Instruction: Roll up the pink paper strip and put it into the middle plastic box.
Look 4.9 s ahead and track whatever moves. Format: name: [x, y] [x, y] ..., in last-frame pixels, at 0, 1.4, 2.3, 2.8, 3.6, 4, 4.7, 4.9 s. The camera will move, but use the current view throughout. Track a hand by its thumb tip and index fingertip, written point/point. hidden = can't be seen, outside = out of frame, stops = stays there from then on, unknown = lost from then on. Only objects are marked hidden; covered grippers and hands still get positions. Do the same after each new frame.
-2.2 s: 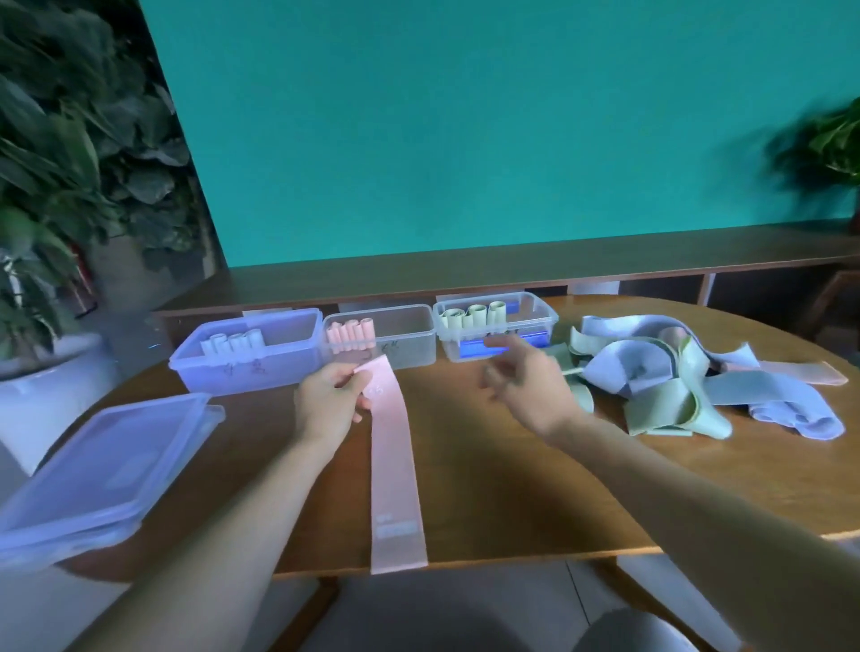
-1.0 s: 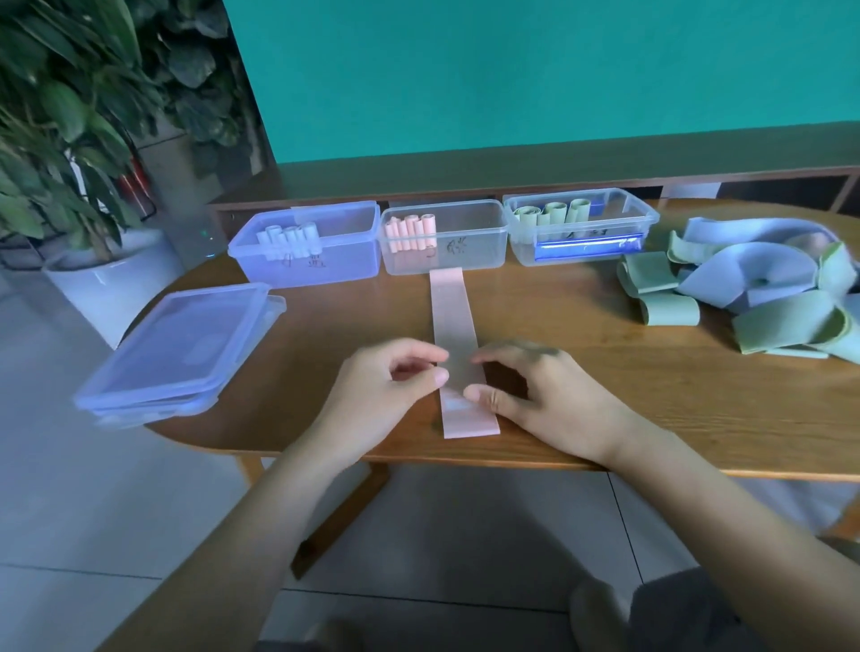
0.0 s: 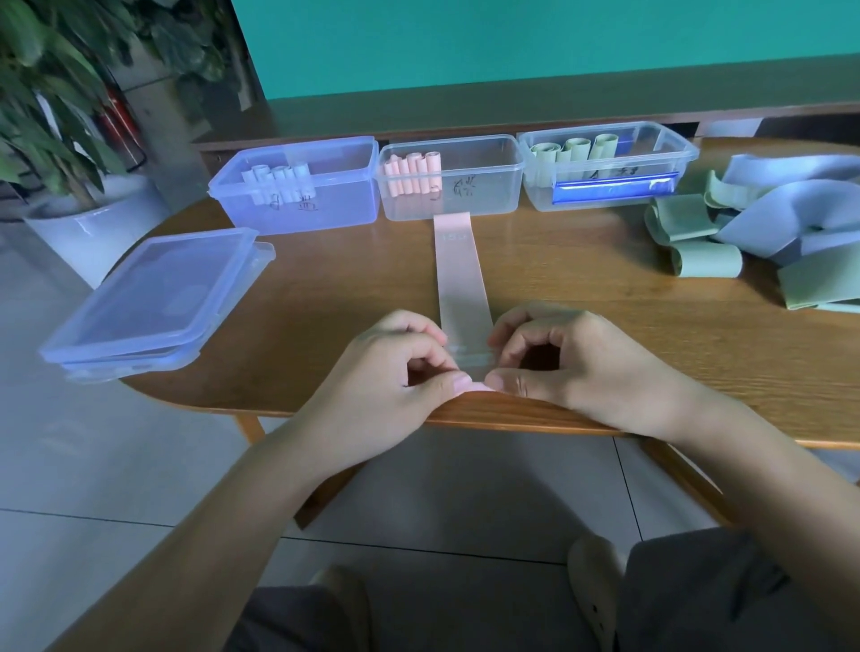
pink paper strip: [462, 298] [461, 296] [461, 293] [462, 291] [458, 285] [457, 281] [458, 276] [458, 274]
left hand: [466, 377]/[461, 380] [463, 366]/[448, 374] [473, 367]/[470, 371] [458, 359]/[471, 352] [463, 354]/[464, 347] [465, 341]/[464, 343] [461, 333]/[463, 333] [463, 324]/[463, 327]
right hand: [489, 383]/[502, 385] [488, 375]/[498, 381] [488, 364]/[491, 362] [487, 370]/[485, 363] [483, 352]/[482, 351] [485, 339]/[480, 340] [485, 331]/[482, 332] [484, 328]/[481, 324]

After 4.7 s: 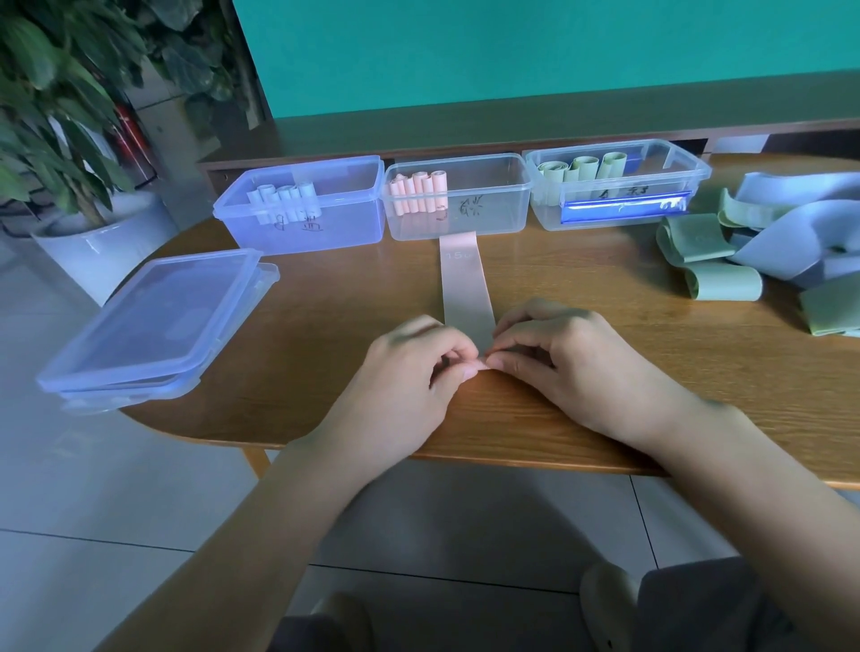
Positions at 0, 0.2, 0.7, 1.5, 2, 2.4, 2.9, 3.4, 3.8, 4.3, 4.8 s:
pink paper strip: [466, 301] [466, 299] [466, 294] [463, 294] [469, 334] [467, 330] [466, 322] [464, 320] [462, 315] [462, 310] [468, 348]
left hand: [470, 361]/[472, 360] [472, 351]/[471, 354] [469, 351]/[468, 347] [457, 340]/[464, 338] [474, 385]/[472, 387] [458, 369]/[465, 368] [472, 366]/[470, 360] [464, 363]/[463, 355] [458, 347]/[460, 329] [460, 343]/[467, 331] [468, 383]/[467, 381]
right hand: [495, 359]/[492, 359] [493, 355]/[490, 351] [494, 352]/[483, 345] [494, 344]/[487, 341] [509, 391]/[497, 387] [500, 387]/[488, 379] [498, 375]/[483, 356] [492, 358]/[484, 352] [492, 355]/[478, 340] [487, 346]/[468, 333] [498, 385]/[498, 377]

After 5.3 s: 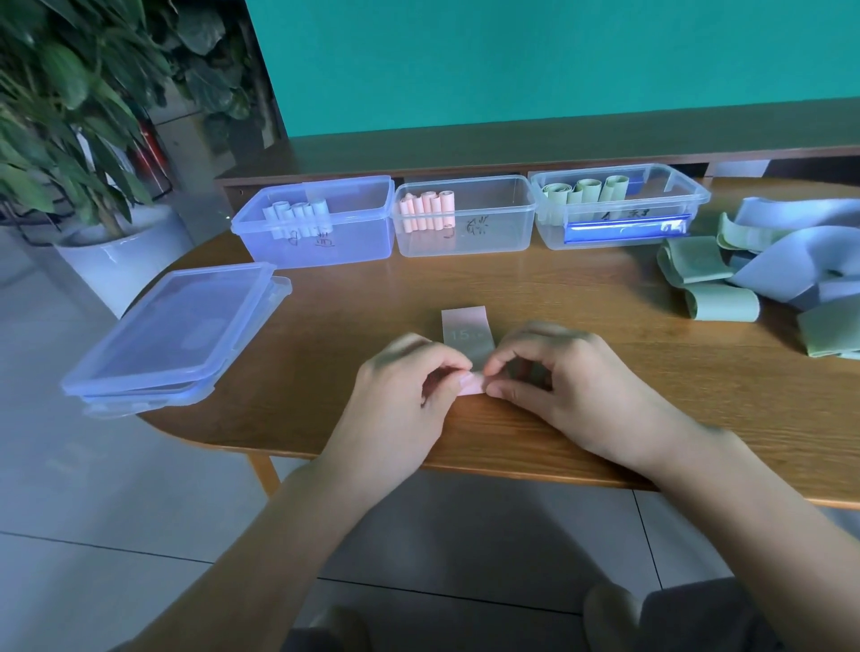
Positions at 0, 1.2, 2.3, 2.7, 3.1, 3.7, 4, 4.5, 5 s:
pink paper strip: [468, 358] [466, 345] [461, 324] [462, 314] [457, 305] [459, 280] [471, 251] [483, 168] [466, 209]
left hand: [462, 374]/[466, 371] [463, 358]/[460, 328] [450, 336]/[461, 305] [447, 324]/[455, 298] [458, 313]/[451, 290] [451, 281]/[452, 271] [461, 259]/[461, 245] [440, 195]/[433, 183] [450, 197]/[441, 201]
right hand: [493, 387]/[490, 378] [491, 361]/[477, 338] [489, 340]/[459, 318] [484, 330]/[465, 307] [473, 312]/[458, 292] [470, 289]/[467, 267] [489, 252]/[486, 239] [491, 155]/[483, 172] [468, 196]/[469, 193]

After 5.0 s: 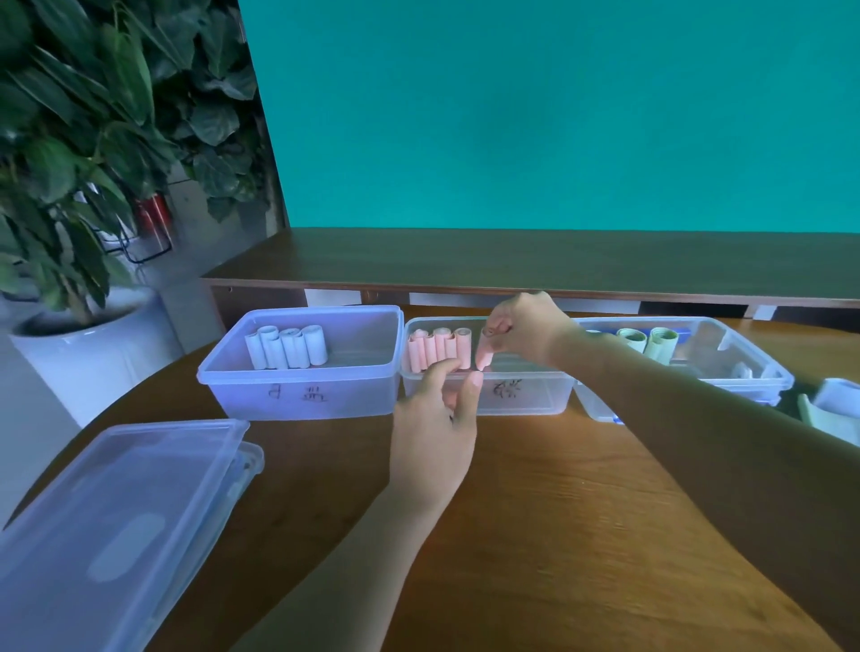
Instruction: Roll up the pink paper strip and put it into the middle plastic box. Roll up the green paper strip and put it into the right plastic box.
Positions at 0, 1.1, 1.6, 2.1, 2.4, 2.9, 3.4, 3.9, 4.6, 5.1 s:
green paper strip: [817, 502] [817, 502] [817, 502] [817, 502] [817, 502] [826, 522] [745, 565] outside hidden hidden
left hand: [477, 370]/[461, 357] [476, 377]/[457, 352] [476, 375]/[454, 349] [550, 437]/[524, 403] [729, 536]/[690, 485] [835, 559]/[837, 522] [693, 594]/[683, 544] outside unknown
right hand: [489, 339]/[490, 334] [478, 342]/[485, 324] [488, 344]/[498, 323] [601, 421]/[616, 419] [820, 592]/[828, 600] outside outside outside unknown

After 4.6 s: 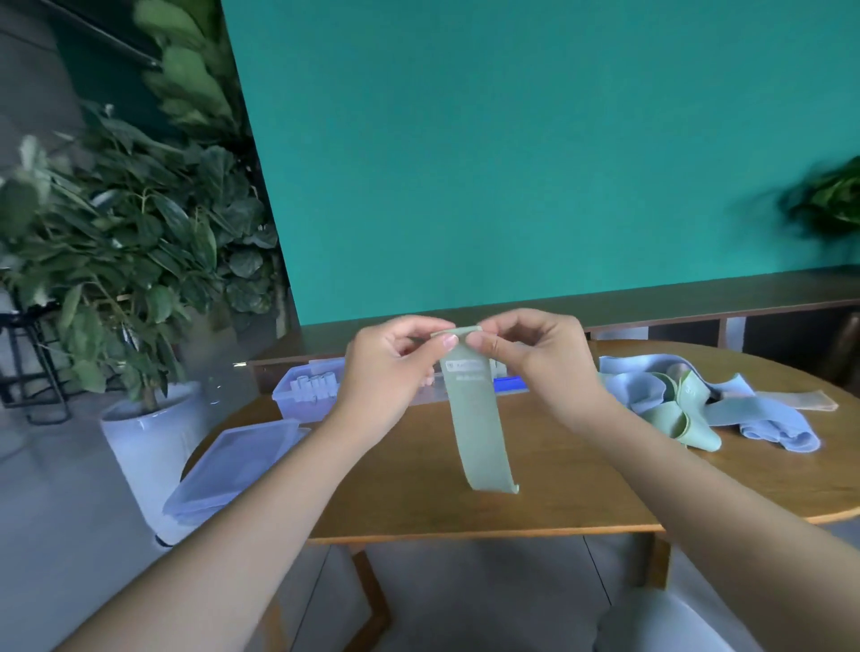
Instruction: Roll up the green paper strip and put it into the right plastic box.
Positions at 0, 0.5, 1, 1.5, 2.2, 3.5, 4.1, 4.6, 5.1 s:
green paper strip: [477, 417] [464, 499] [457, 528] [449, 503] [446, 482] [433, 455] stops
left hand: [450, 339]/[453, 332] [434, 352]/[434, 348] [426, 416]/[427, 407] [422, 408]/[422, 401] [415, 400]/[413, 397] [430, 486]/[433, 480] [441, 509]/[436, 507] [437, 503]/[437, 500] [443, 510]/[445, 505]
right hand: [474, 339]/[480, 340] [457, 349]/[459, 351] [446, 413]/[445, 413] [440, 404]/[439, 405] [431, 395]/[431, 395] [456, 491]/[453, 482] [455, 511]/[459, 508] [452, 502]/[461, 496] [455, 503]/[449, 503]

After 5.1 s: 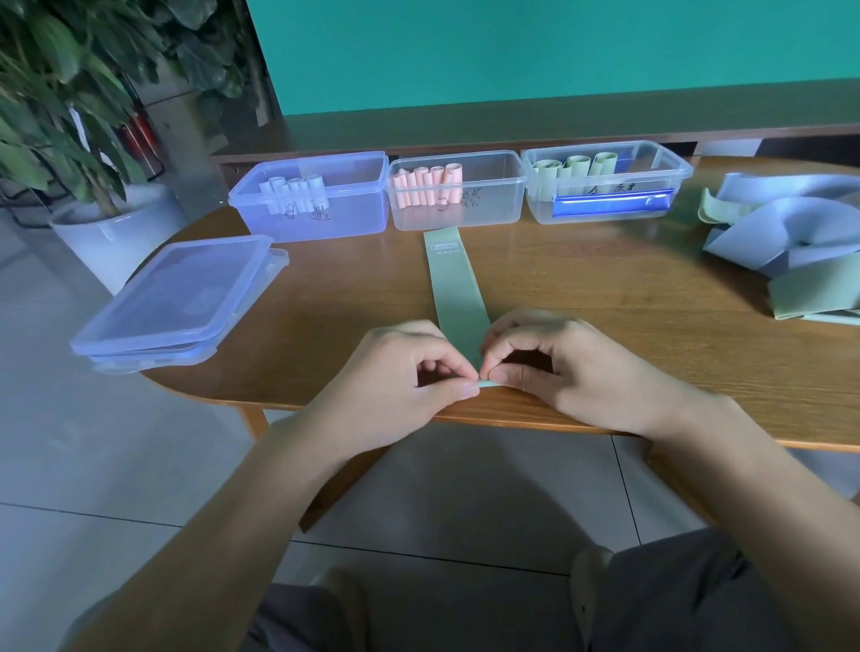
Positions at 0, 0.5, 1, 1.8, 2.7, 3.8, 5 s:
green paper strip: [458, 304] [458, 302] [458, 301] [458, 294] [456, 290] [453, 280] [452, 270]
left hand: [474, 386]/[477, 380] [468, 366]/[459, 371] [461, 355]/[472, 364] [469, 359]/[475, 350] [465, 352]/[469, 335] [453, 318]/[458, 313] [448, 306]/[453, 292]
right hand: [492, 377]/[483, 377] [488, 372]/[488, 377] [486, 363]/[494, 359] [488, 361]/[485, 358] [484, 338]/[481, 337] [477, 323]/[472, 316] [475, 312]/[462, 291]

